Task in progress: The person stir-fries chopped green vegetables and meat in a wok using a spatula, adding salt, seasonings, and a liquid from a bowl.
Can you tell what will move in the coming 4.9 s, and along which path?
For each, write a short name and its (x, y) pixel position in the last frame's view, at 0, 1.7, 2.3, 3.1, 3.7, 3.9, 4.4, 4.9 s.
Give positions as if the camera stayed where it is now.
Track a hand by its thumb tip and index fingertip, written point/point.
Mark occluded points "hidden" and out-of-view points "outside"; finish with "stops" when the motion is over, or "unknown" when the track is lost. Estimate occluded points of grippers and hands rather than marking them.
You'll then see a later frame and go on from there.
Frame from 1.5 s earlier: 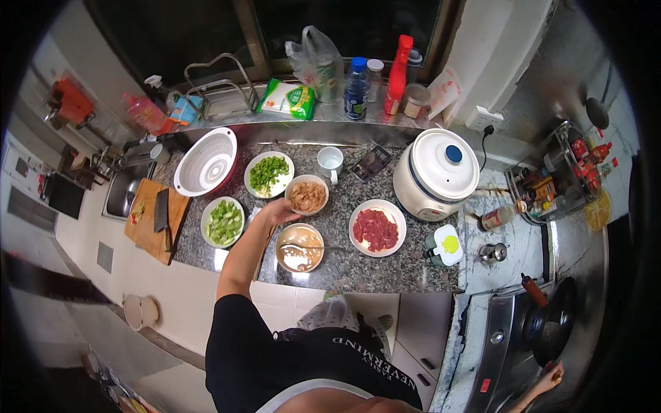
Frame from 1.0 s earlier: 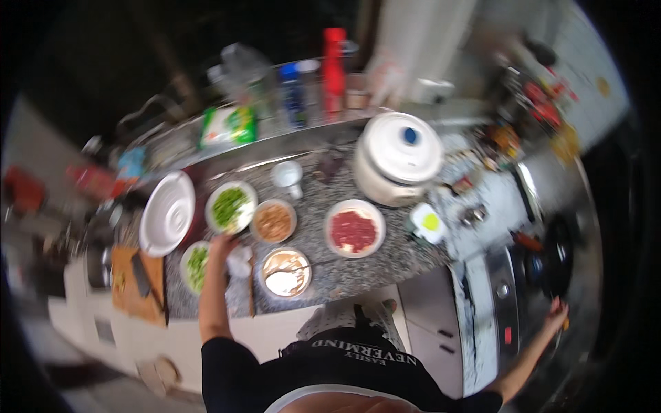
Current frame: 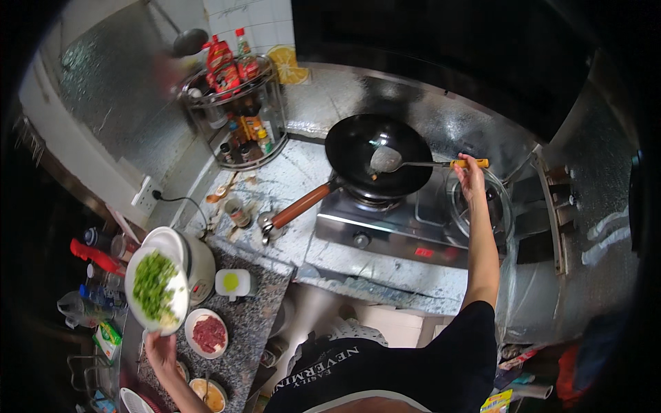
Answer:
white shallow bowl: (157, 289) (358, 131) (352, 128) (194, 215) (160, 378) (161, 381) (158, 386) (151, 370)
left hand: (154, 332)/(154, 318) (341, 159)/(328, 141) (339, 158)/(324, 141) (204, 251)/(185, 237) (175, 391)/(174, 391) (177, 395)/(176, 389) (175, 390)/(171, 395) (186, 280)/(205, 275)
right hand: (469, 157)/(462, 156) (348, 130)/(352, 127) (362, 154)/(360, 155) (416, 151)/(419, 151) (341, 252)/(337, 243) (343, 270)/(343, 271) (470, 200)/(475, 198) (449, 140)/(449, 142)

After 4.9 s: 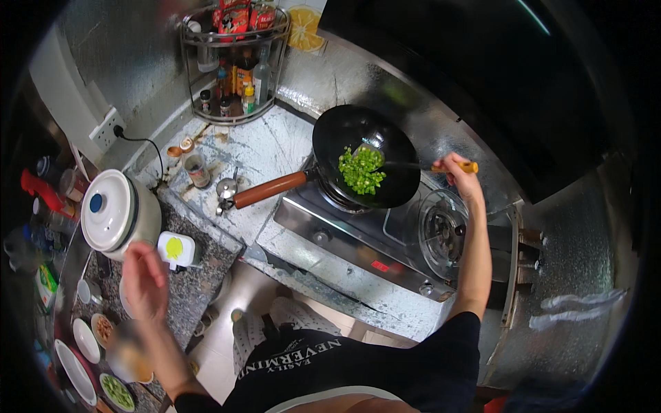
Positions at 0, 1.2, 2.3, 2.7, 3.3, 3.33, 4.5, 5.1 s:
metal spatula with yellow handle: (418, 167) (392, 190) (431, 179) (416, 151) (421, 186) (420, 191) (404, 153) (408, 149)
left hand: (122, 259)/(143, 255) (178, 358)/(209, 296) (251, 204)/(250, 196) stops
right hand: (442, 164)/(441, 166) (436, 192)/(426, 199) (469, 149)/(462, 162) (450, 138)/(441, 145) (462, 173)/(453, 182) (461, 174)/(453, 183) (444, 134)/(435, 141) (443, 146)/(433, 153)

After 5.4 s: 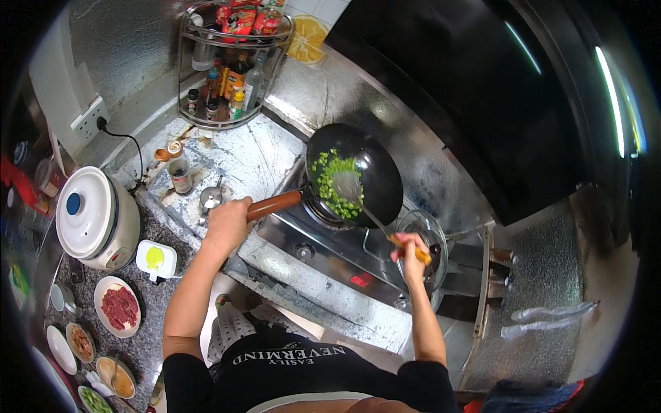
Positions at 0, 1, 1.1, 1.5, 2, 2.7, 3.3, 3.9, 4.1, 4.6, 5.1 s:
metal spatula with yellow handle: (380, 224) (380, 212) (396, 211) (406, 192) (387, 214) (421, 193) (376, 228) (401, 193) (376, 211) (376, 219) (378, 221)
left hand: (246, 220)/(245, 212) (249, 222)/(247, 213) (247, 221)/(245, 212) (247, 220)/(246, 213) (248, 222)/(245, 213) (244, 223)/(244, 212) (247, 221)/(245, 211) (198, 223)/(192, 221) (209, 235)/(207, 236) (161, 287)/(150, 282) (157, 277)/(164, 281)
right hand: (412, 237)/(403, 242) (416, 223)/(407, 228) (434, 209)/(424, 215) (439, 182)/(430, 185) (426, 221)/(417, 226) (444, 166)/(437, 176) (414, 237)/(404, 242) (446, 181)/(436, 187) (419, 219)/(409, 221) (399, 246)/(406, 237) (267, 295)/(265, 290)

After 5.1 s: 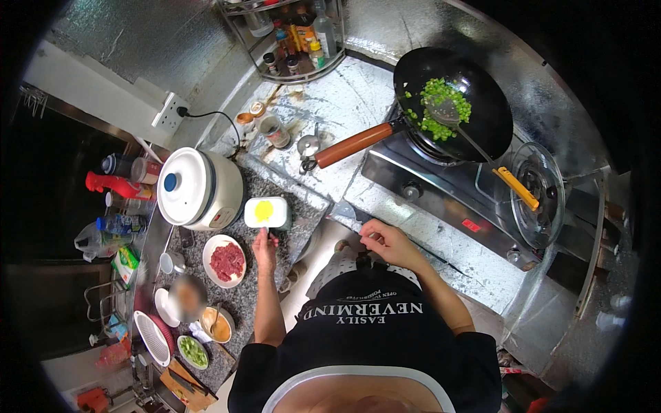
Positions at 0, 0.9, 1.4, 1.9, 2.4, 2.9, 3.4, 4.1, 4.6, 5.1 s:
metal spatula with yellow handle: (480, 152) (480, 152) (480, 152) (480, 152) (480, 152) (480, 152) (480, 152) (480, 152) (514, 135) (482, 131)
seasoning box with white and yellow lid: (268, 213) (316, 219) (330, 213) (342, 211) (346, 210) (343, 206) (329, 207) (287, 213) (256, 212) (258, 213)
small seasoning spoon: hidden (335, 227) (337, 229) (358, 223) (364, 225) (452, 110) (460, 93) (271, 210) stops
left hand: (262, 231)/(270, 233) (291, 241)/(295, 234) (301, 233)/(306, 227) (313, 231)/(318, 227) (314, 229)/(320, 227) (311, 225)/(316, 222) (302, 228)/(305, 225) (267, 239)/(271, 233) (252, 232)/(258, 231) (265, 246)/(260, 243)
right hand: (367, 239)/(365, 234) (351, 223)/(354, 220) (350, 229)/(350, 223) (377, 215)/(374, 213) (385, 212)/(382, 212) (478, 107)/(471, 109) (481, 90)/(477, 91) (465, 209)/(471, 200) (555, 94)/(551, 112) (529, 135)/(516, 139)

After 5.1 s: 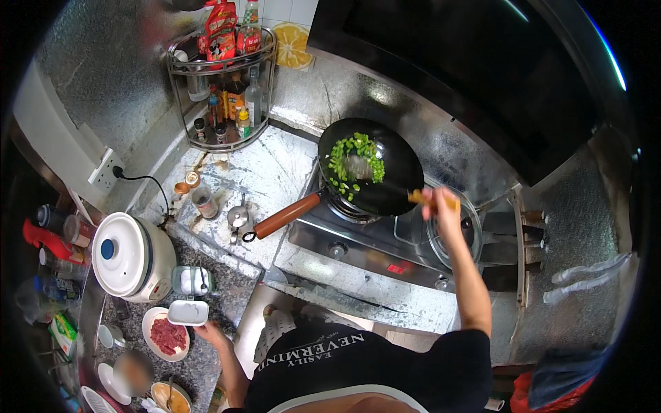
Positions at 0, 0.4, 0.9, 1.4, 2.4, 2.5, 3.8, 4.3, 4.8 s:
white shallow bowl with dark rim: outside outside outside outside outside outside outside (119, 377) (365, 183)
metal spatula with yellow handle: (401, 191) (435, 186) (439, 176) (402, 182) (438, 193) (433, 193) (406, 211) (406, 211) (443, 198)
left hand: (202, 315)/(196, 313) (203, 298)/(191, 291) (229, 298)/(228, 298) (235, 294)/(236, 295) (277, 316)/(283, 320) (278, 316)/(283, 320) outside (144, 412)/(137, 399) (312, 204)/(305, 186)
right hand: (442, 186)/(431, 192) (468, 159)/(462, 171) (455, 143)/(454, 151) (443, 180)/(433, 184) (463, 177)/(454, 181) (467, 178)/(456, 181) (343, 307)/(341, 302) (431, 234)/(451, 225) (470, 212)/(464, 219)

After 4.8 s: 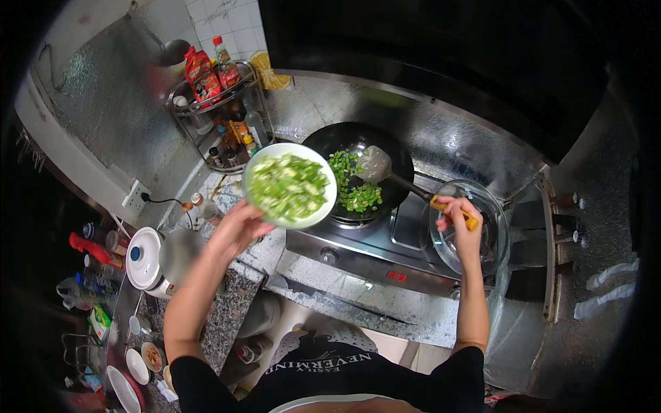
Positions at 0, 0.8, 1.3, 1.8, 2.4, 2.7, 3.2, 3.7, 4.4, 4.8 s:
white shallow bowl with dark rim: (290, 186) (322, 146) (319, 138) (301, 133) (269, 138) (130, 268) (153, 403) outside (138, 385) (138, 385)
metal spatula with yellow handle: (415, 190) (411, 192) (395, 187) (395, 187) (395, 187) (395, 187) (395, 187) (395, 187) (389, 171) (386, 163)
left hand: (262, 211)/(266, 195) (294, 146)/(294, 145) (295, 160)/(295, 145) (290, 160)/(288, 144) (265, 165)/(261, 149) (195, 255)/(186, 234) outside outside (195, 317)/(190, 311) (258, 239)/(252, 218)
right hand: (455, 203)/(448, 212) (447, 200)/(438, 207) (339, 168)/(341, 160) (307, 156)/(311, 153) (336, 188)/(339, 187) (341, 252)/(343, 258) (264, 325)/(265, 327) (400, 252)/(409, 248) (418, 138)/(418, 151) (406, 119)/(404, 129)

